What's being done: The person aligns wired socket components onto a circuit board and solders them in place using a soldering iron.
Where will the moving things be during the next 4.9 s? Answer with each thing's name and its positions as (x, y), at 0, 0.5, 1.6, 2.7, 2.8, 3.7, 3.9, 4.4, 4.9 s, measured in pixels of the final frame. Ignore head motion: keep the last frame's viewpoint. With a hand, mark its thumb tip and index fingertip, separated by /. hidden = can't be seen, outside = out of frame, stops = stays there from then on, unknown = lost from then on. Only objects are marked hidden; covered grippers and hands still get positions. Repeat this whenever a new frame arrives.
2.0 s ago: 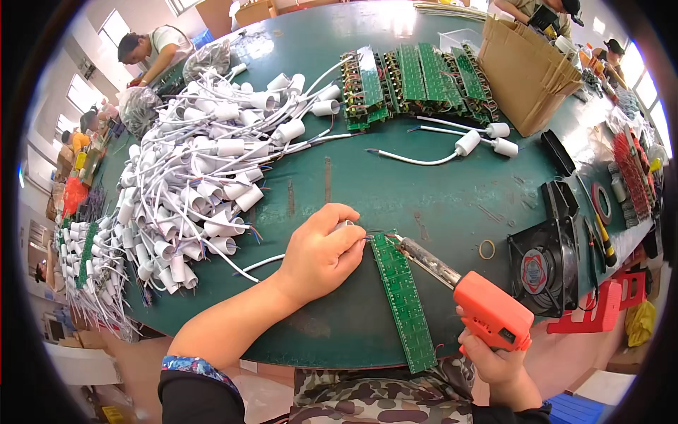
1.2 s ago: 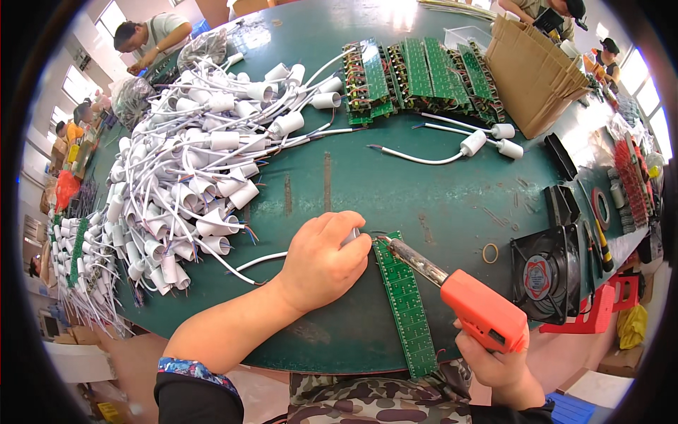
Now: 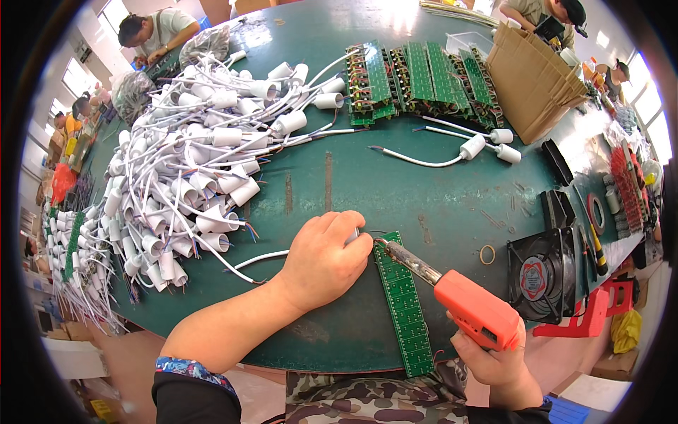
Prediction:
orange soldering gun: (467, 303) (485, 304) (471, 307) (468, 308) (471, 309) (488, 312) (510, 312) (507, 324) (525, 324)
white wired socket: (347, 235) (348, 234) (345, 238) (345, 238) (346, 239) (348, 239) (349, 239) (344, 237) (369, 242)
left hand: (359, 252)/(364, 241) (358, 251)/(364, 241) (364, 248)/(365, 244) (364, 248)/(366, 244) (364, 249)/(366, 244) (365, 250)/(368, 245) (365, 250)/(368, 244) (364, 246)/(366, 242) (387, 267)/(401, 246)
right hand: (444, 343)/(467, 296) (465, 341)/(475, 305) (452, 345)/(472, 301) (450, 343)/(468, 302) (451, 344)/(469, 303) (463, 344)/(475, 317) (478, 360)/(493, 310) (488, 371)/(497, 319) (506, 363)/(511, 318)

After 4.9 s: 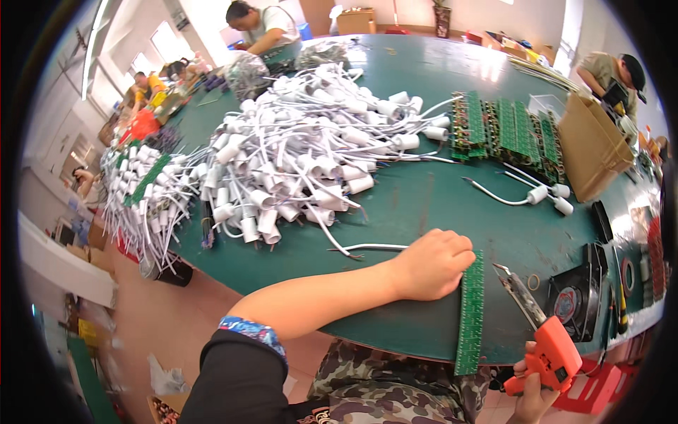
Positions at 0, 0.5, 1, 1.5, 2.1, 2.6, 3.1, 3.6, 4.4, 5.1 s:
orange soldering gun: (552, 344) (555, 352) (545, 364) (541, 367) (529, 349) (520, 339) (515, 333) (516, 334) (513, 334) (525, 338)
white wired socket: hidden (269, 222) (206, 181) (429, 282) (439, 256) stops
left hand: (454, 275)/(470, 259) (274, 229)/(265, 215) (200, 187)/(183, 167) (422, 292)/(438, 273) (443, 268)/(448, 264) stops
right hand: (531, 374)/(541, 341) (531, 380)/(545, 347) (524, 393)/(543, 357) (514, 402)/(529, 365) (504, 377)/(514, 358) (501, 366)/(517, 337) (493, 360)/(520, 325) (492, 360)/(521, 325) (492, 360)/(518, 326) (506, 366)/(521, 339)

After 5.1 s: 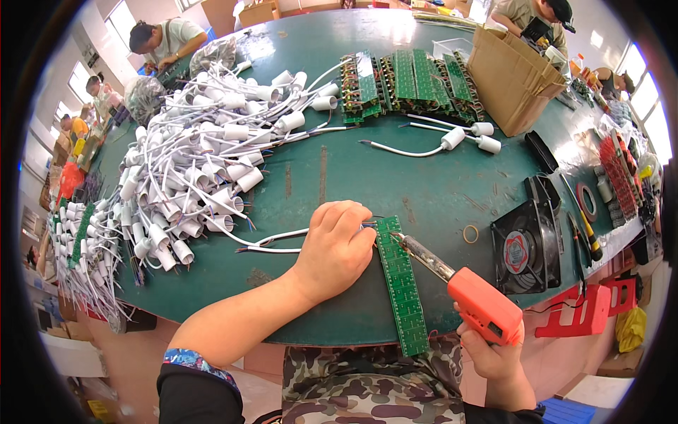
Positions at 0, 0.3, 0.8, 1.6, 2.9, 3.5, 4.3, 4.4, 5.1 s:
orange soldering gun: (476, 299) (481, 301) (483, 303) (470, 299) (461, 299) (486, 303) (537, 308) stops
white wired socket: (352, 233) (356, 235) (349, 235) (348, 239) (348, 239) (347, 239) (375, 202) (378, 200) (390, 216)
left hand: (364, 243)/(369, 237) (364, 248)/(369, 241) (365, 245)/(365, 242) (366, 244)/(369, 240) (366, 245)/(371, 239) (366, 246)/(369, 237) (373, 239)/(380, 229) (378, 236)/(383, 228) (194, 246)/(196, 239)
right hand: (462, 334)/(471, 301) (466, 337)/(476, 302) (461, 339)/(484, 296) (458, 333)/(465, 307) (447, 332)/(465, 291) (470, 340)/(480, 306) (507, 343)/(513, 313) (512, 340)/(519, 310) (511, 335)/(521, 299)

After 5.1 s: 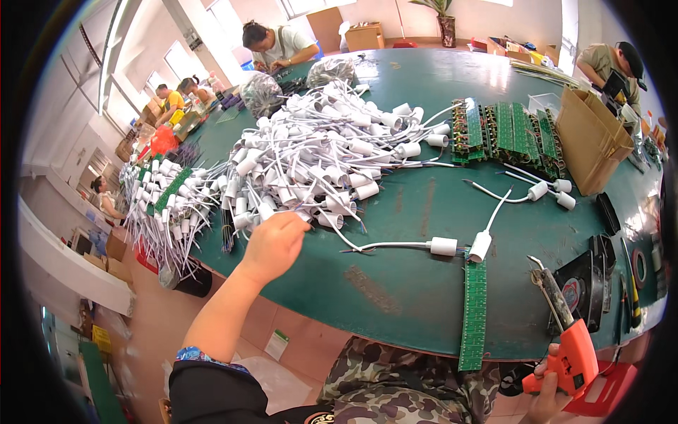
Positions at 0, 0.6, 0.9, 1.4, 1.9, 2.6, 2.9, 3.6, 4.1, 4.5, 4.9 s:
orange soldering gun: (575, 349) (573, 350) (573, 354) (564, 361) (534, 353) (518, 345) (515, 346) (513, 346) (528, 354) stops
white wired socket: hidden (286, 231) (308, 220) (428, 269) (445, 261) stops
left hand: (302, 231)/(306, 226) (286, 241)/(295, 231) (316, 232)/(309, 212) (439, 285)/(445, 266) (450, 274)/(458, 269) (449, 276)/(458, 272) stops
right hand: (548, 372)/(564, 342) (545, 376)/(561, 344) (545, 378)/(562, 347) (535, 388)/(554, 356) (506, 378)/(518, 364) (493, 369)/(516, 341) (491, 372)/(513, 345) (493, 369)/(515, 339) (499, 380)/(521, 351) (503, 375)/(530, 344) (503, 377)/(531, 345)

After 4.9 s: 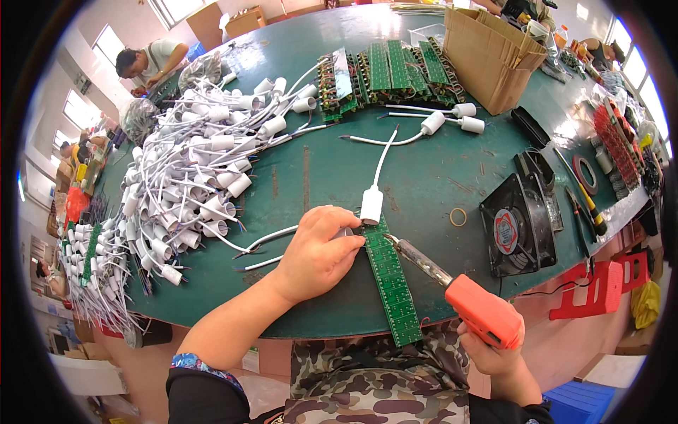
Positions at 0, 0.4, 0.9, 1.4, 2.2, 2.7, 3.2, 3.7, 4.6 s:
orange soldering gun: (474, 304) (469, 304) (464, 302) (464, 301) (458, 303) (458, 304) (479, 303) (483, 305) (517, 297)
right hand: (457, 336)/(475, 297) (453, 335)/(470, 296) (448, 335)/(464, 296) (446, 334)/(462, 297) (443, 332)/(456, 297) (443, 332)/(456, 294) (457, 336)/(471, 300) (461, 337)/(480, 298) (498, 328)/(520, 286)

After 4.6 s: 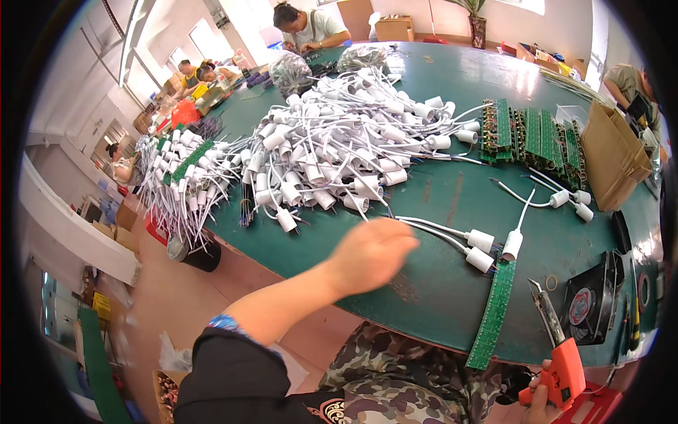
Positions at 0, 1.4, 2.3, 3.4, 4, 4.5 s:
orange soldering gun: (564, 364) (540, 375) (534, 369) (522, 361) stops
left hand: (399, 249)/(411, 243) (455, 277)/(466, 267) (476, 282)/(484, 279) stops
right hand: (539, 384)/(569, 356) (511, 395)/(530, 376) (504, 389)/(533, 363) (496, 383)/(525, 357) (496, 381)/(527, 353) (498, 383)/(526, 359)

